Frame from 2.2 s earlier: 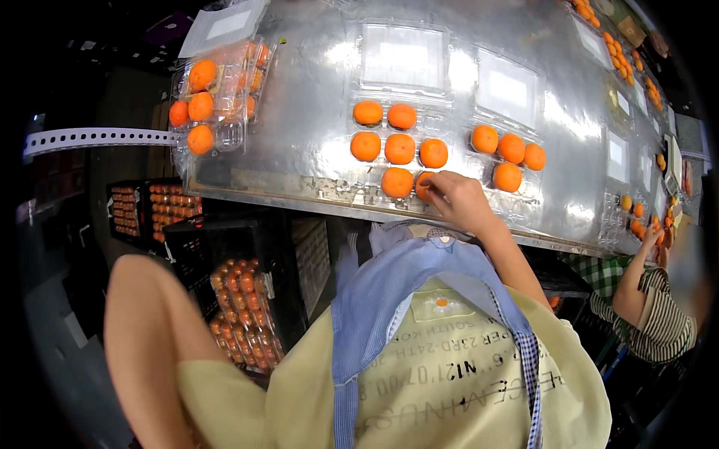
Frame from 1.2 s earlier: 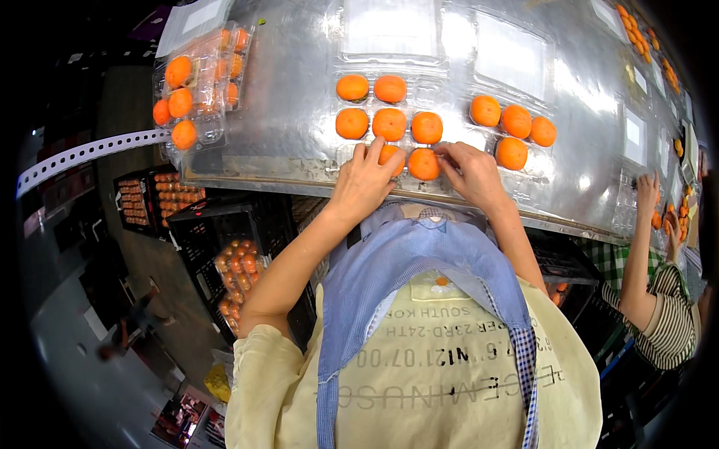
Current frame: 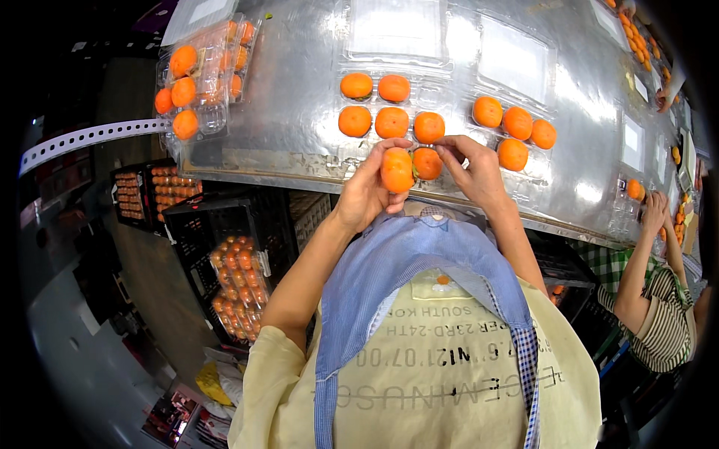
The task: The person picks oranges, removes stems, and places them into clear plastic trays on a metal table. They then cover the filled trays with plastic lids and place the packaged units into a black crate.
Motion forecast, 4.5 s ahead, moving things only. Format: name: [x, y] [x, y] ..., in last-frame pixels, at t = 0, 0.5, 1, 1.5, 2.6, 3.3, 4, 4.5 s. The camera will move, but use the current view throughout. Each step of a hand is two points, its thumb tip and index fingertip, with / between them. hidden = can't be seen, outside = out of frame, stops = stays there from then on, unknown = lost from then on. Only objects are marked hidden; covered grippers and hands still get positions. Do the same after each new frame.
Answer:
orange persimmon: [397, 169] [397, 175] [388, 173] [367, 163] [187, 96] [178, 67] [164, 71] [164, 71]
left hand: [384, 150]/[407, 143] [414, 185]/[412, 162] [369, 148]/[398, 155] [393, 178]/[377, 147] [189, 97]/[172, 85] [179, 72]/[170, 62] [221, 57]/[207, 47] [360, 104]/[370, 80]
right hand: [441, 153]/[441, 143] [434, 157]/[433, 148] [433, 161]/[429, 151] [427, 164]/[425, 155] [432, 162]/[428, 155] [436, 161]/[434, 156] [432, 163]/[429, 156] [438, 165]/[437, 157]

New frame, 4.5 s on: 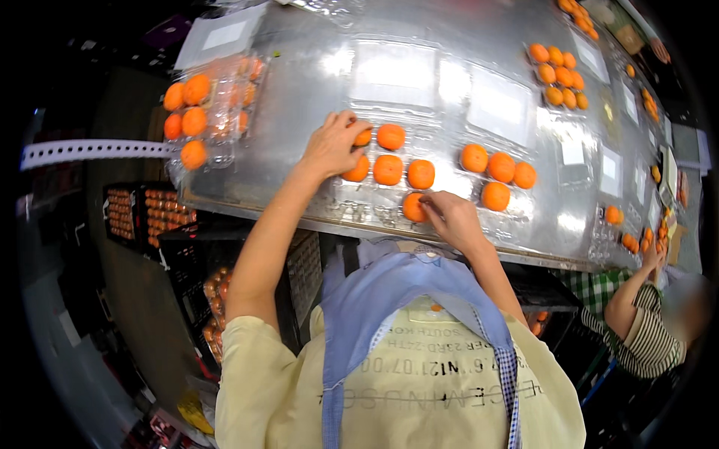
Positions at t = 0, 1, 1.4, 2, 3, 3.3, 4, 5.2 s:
orange persimmon: [361, 135] [363, 131] [413, 187] [423, 206] [422, 201] [422, 203] [399, 190] [352, 195]
left hand: [359, 149]/[369, 127] [351, 125]/[363, 115] [394, 172]/[425, 169] [407, 192]/[423, 184] [422, 209]/[423, 180] [420, 211]/[420, 178] [385, 188]/[398, 168] [368, 213]/[359, 175]
right hand: [429, 208]/[428, 201] [431, 207]/[430, 199] [417, 218]/[436, 167] [435, 197]/[430, 183] [420, 221]/[426, 181] [422, 224]/[423, 181] [424, 213]/[427, 184] [386, 213]/[386, 198]

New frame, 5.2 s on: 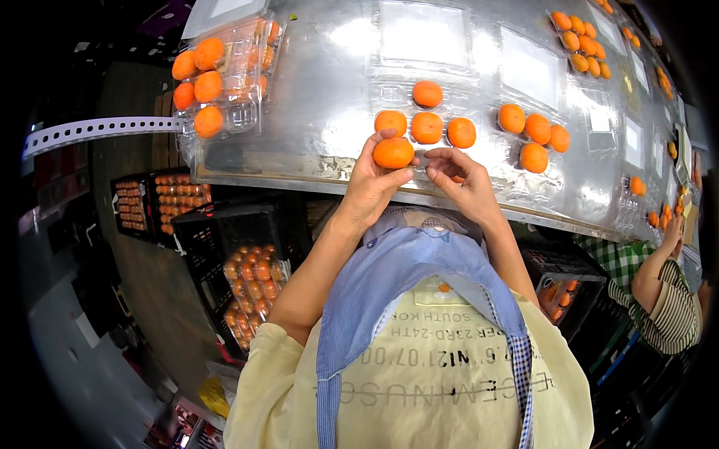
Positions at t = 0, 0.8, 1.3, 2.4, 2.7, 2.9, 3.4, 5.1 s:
orange persimmon: [393, 153] [428, 171] [431, 170] [437, 166] [417, 164] [412, 165] [280, 134] [236, 113]
left hand: [413, 172]/[398, 132] [446, 184]/[425, 151] [440, 180]/[420, 148] [447, 185]/[430, 143] [432, 179]/[413, 140] [427, 178]/[411, 146] [321, 145]/[286, 114] [242, 118]/[246, 114]
right hand: [430, 173]/[428, 157] [454, 168]/[448, 156] [461, 163]/[452, 152] [451, 158]/[434, 149] [432, 161]/[422, 147] [431, 166]/[423, 149] [426, 155]/[418, 143] [426, 159]/[419, 150]

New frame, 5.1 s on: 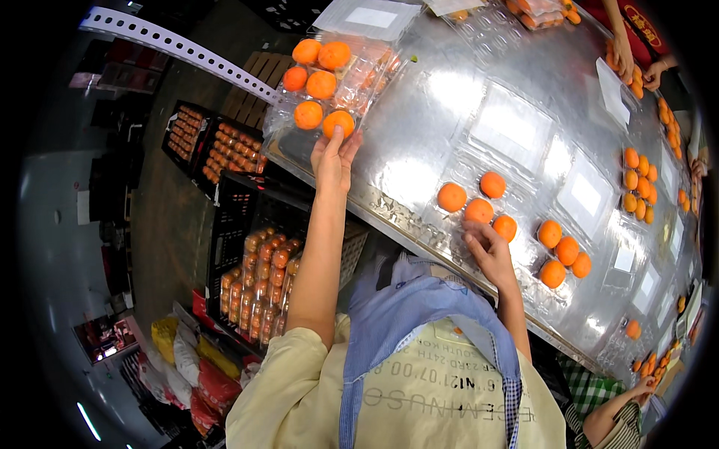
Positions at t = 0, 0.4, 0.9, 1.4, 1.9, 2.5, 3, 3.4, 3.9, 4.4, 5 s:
orange persimmon: [504, 228] [504, 228] [504, 228] [504, 229] [503, 229] [505, 251] [502, 254] [509, 250] [518, 250] [510, 253] [502, 257]
left hand: [337, 127]/[340, 124] [322, 122]/[336, 120] [313, 120]/[331, 121] [436, 206]/[432, 183] [451, 211]/[454, 183] [504, 235]/[509, 244] [499, 231]/[507, 248] [507, 271]/[516, 229] [501, 264]/[515, 227] [507, 253]/[508, 235] [499, 252]/[509, 245]
right hand: [467, 238]/[464, 227] [467, 239]/[465, 227] [484, 235]/[481, 225] [502, 239]/[515, 221] [499, 242]/[510, 218] [510, 252]/[511, 233] [520, 241]/[511, 235] [522, 249]/[509, 237] [504, 267]/[524, 232] [495, 272]/[522, 240] [572, 270]/[589, 256]

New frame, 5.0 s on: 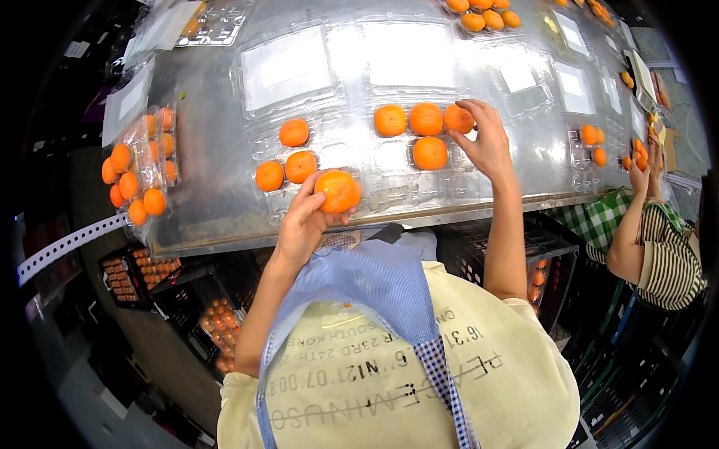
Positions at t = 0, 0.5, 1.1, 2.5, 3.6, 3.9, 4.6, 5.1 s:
orange persimmon: [336, 191] [332, 191] [338, 187] [421, 182] [459, 128] [463, 116] [428, 113] [428, 113]
orange persimmon: [458, 119] [466, 119] [460, 151] stops
left hand: [321, 192]/[339, 173] [323, 187]/[338, 172] [321, 180]/[345, 170] [352, 202]/[351, 185] [344, 196]/[353, 188] [344, 198]/[350, 189] [322, 191]/[321, 179] [280, 194]/[276, 161]
right hand: [452, 133]/[458, 105] [469, 135]/[470, 106] [467, 168]/[461, 137] [448, 195]/[405, 156] [450, 148]/[460, 112] [457, 128]/[464, 100] [465, 126]/[465, 100] [418, 164]/[414, 156]

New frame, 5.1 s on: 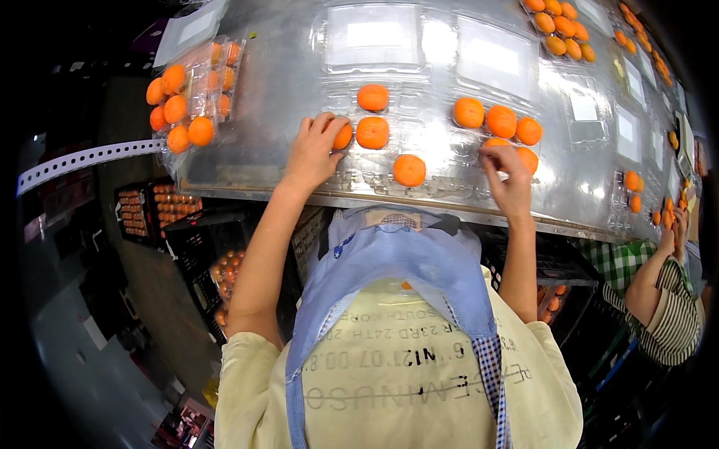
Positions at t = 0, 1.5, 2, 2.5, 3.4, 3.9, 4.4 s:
orange persimmon: [338, 134] [367, 155] [384, 174] [379, 171] [400, 179] [408, 203] [393, 186]
left hand: [339, 156]/[345, 121] [340, 136]/[389, 143] [372, 169]/[389, 146] [360, 159]/[389, 143] [417, 189]/[417, 163] [408, 165]/[427, 182] [384, 154]/[410, 177]
right hand: [486, 162]/[485, 153] [517, 141]/[510, 134] [516, 140]/[510, 135] [517, 140]/[510, 134] [388, 188]/[389, 157] [410, 146]/[409, 122] [396, 182]/[404, 153]

